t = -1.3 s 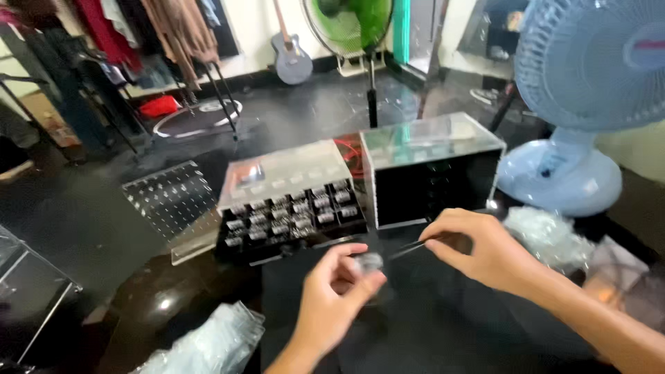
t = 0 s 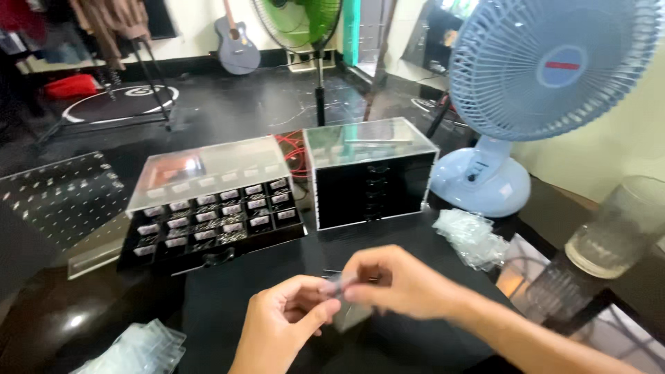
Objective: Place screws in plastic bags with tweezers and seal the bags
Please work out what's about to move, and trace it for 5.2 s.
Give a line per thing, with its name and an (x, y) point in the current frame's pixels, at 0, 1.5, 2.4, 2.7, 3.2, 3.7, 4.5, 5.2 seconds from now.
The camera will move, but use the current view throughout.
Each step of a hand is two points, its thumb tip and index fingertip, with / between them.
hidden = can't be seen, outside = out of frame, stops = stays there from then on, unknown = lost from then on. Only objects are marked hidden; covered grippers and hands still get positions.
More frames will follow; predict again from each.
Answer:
small clear zip bag: hidden (126, 344) (331, 326) (318, 340) (324, 353) (328, 360) (336, 366) (335, 365)
left hand: (338, 304)/(337, 293) (114, 343)/(104, 349) (335, 311)/(323, 303) (317, 307)/(321, 308) (330, 337)/(329, 324) (329, 329)/(328, 337) (330, 325)/(327, 336) (339, 328)/(332, 343)
right hand: (344, 293)/(345, 292) (395, 289)/(398, 290) (331, 309)/(342, 315) (332, 318)/(346, 330) (336, 330)/(345, 336) (345, 343)/(348, 345) (340, 343)/(346, 351) (342, 349)/(340, 360)

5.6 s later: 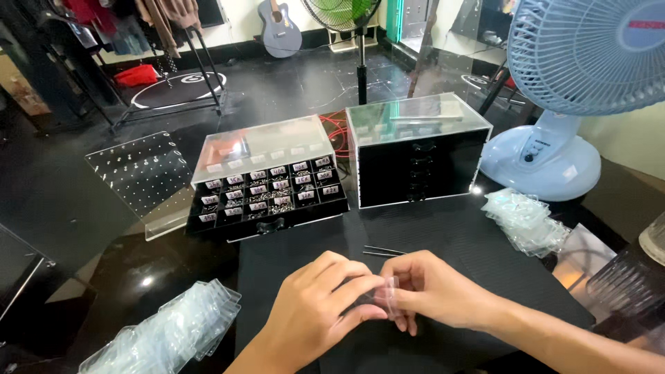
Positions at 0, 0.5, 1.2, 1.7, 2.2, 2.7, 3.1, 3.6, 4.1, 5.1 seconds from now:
metal tweezers: (393, 252) (393, 252) (371, 205) (266, 192) (270, 190) (272, 187) (339, 202) (392, 235) (393, 242) (394, 257)
small clear zip bag: (386, 297) (355, 273) (342, 260) (346, 268) (345, 263) (345, 265) (342, 257) (342, 257) (370, 291) (480, 182)
left hand: (388, 307)/(377, 282) (356, 275)/(350, 264) (341, 262)/(339, 255) (348, 271)/(345, 265) (344, 265)/(343, 259) (346, 267)/(342, 261) (339, 259)/(340, 253) (342, 258)/(335, 258) (373, 287)/(356, 278) (362, 279)/(364, 272)
right hand: (372, 295)/(388, 306) (402, 253)/(404, 254) (401, 209)/(391, 199) (286, 179)/(293, 183) (292, 172)/(299, 178) (291, 172)/(299, 178) (363, 188)/(363, 195) (405, 234)/(400, 232) (373, 266)/(372, 274) (480, 180)/(485, 185)

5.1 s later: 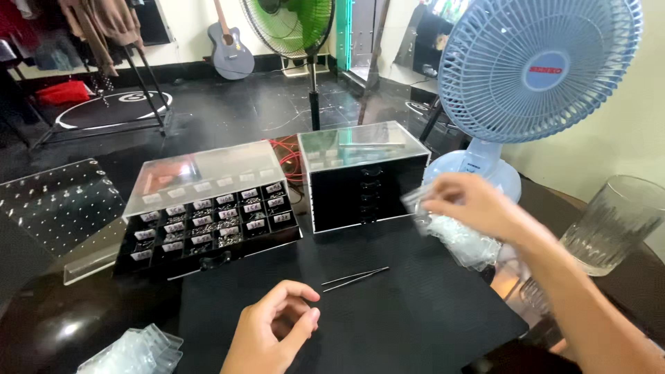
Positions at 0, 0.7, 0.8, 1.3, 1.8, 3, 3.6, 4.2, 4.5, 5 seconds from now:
metal tweezers: (355, 278) (355, 278) (355, 278) (355, 278) (355, 278) (355, 278) (355, 278) (353, 282) (361, 256) (236, 222)
small clear zip bag: hidden hidden hidden (98, 359) outside (330, 349) (337, 315) (307, 290) (302, 288) (303, 293)
left hand: (315, 312)/(317, 304) (20, 311)/(72, 328) (19, 287)/(19, 334) (97, 353)/(87, 354) outside (335, 316)/(324, 331) (346, 329)/(331, 295) (316, 298)/(301, 289) (308, 297)/(295, 290) (311, 301)/(295, 295)
right hand: (422, 205)/(427, 210) (414, 247)/(424, 248) (403, 271)/(411, 271) (390, 290)/(399, 295) (370, 302)/(376, 301) (340, 310)/(348, 332) (333, 313)/(344, 316) (360, 282)/(354, 274) (368, 254)/(369, 253) (264, 214)/(266, 219)

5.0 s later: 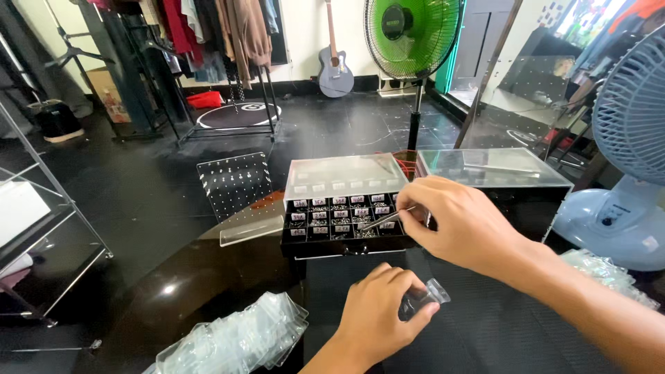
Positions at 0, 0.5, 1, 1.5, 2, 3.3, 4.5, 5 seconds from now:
metal tweezers: (391, 217) (388, 218) (390, 217) (388, 220) (385, 219) (487, 238) hidden hidden
small clear zip bag: (426, 297) (423, 293) (422, 289) (421, 290) (419, 288) (428, 281) (448, 307) (462, 321)
left hand: (435, 306)/(417, 298) (431, 303)/(416, 294) (430, 302)/(417, 291) (430, 301)/(415, 291) (427, 299)/(413, 290) (432, 292)/(426, 283) (447, 307)/(444, 310) (444, 306)/(443, 322)
right hand: (408, 216)/(410, 220) (408, 215)/(410, 222) (401, 214)/(405, 222) (396, 216)/(404, 223) (398, 217)/(404, 224) (499, 244)/(493, 243) (451, 307)/(458, 317) (463, 296)/(466, 305)

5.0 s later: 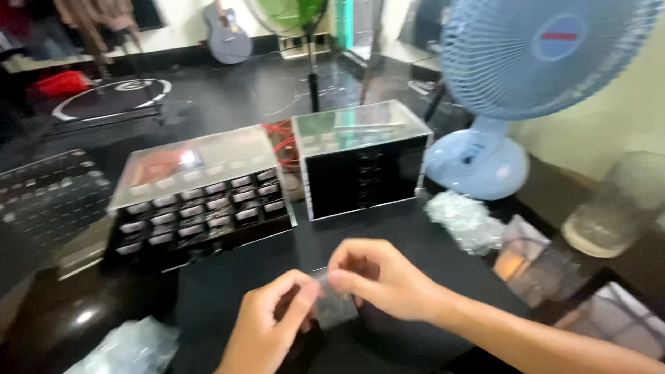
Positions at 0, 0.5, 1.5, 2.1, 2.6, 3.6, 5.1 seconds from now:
metal tweezers: hidden (334, 273) (334, 273) (334, 273) (334, 273) (334, 273) (227, 214)
small clear zip bag: hidden hidden (109, 351) (289, 362) (324, 325) (341, 309) (287, 276)
left hand: (317, 287)/(320, 303) (321, 304)/(324, 305) (101, 342)/(115, 314) (307, 319)/(298, 330) (324, 306)/(332, 303) (339, 327)/(335, 289) (297, 282)/(285, 270)
right hand: (328, 276)/(335, 282) (461, 202)/(457, 177) (397, 275)/(404, 280) (349, 292)/(345, 309) (335, 305)/(344, 322) (340, 307)/(347, 312) (247, 201)/(253, 210)

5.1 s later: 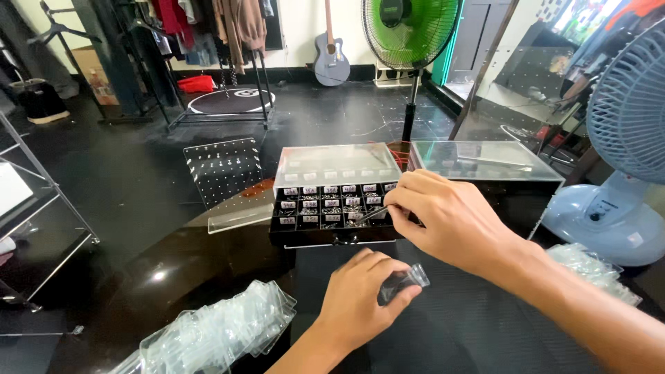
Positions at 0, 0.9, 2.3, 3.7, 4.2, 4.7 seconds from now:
metal tweezers: (380, 212) (372, 210) (462, 249) (455, 288) stops
small clear zip bag: (406, 280) (405, 284) (408, 277) (445, 318) (522, 273) hidden
left hand: (417, 288)/(404, 275) (416, 291)/(403, 276) (417, 285)/(401, 255) (432, 297)/(431, 303) (432, 305)/(434, 328) (461, 372)/outside
right hand: (396, 205)/(398, 214) (387, 205)/(390, 211) (480, 252)/(472, 251) (440, 296)/(447, 306) (507, 252)/(510, 264) (558, 255)/(559, 227)

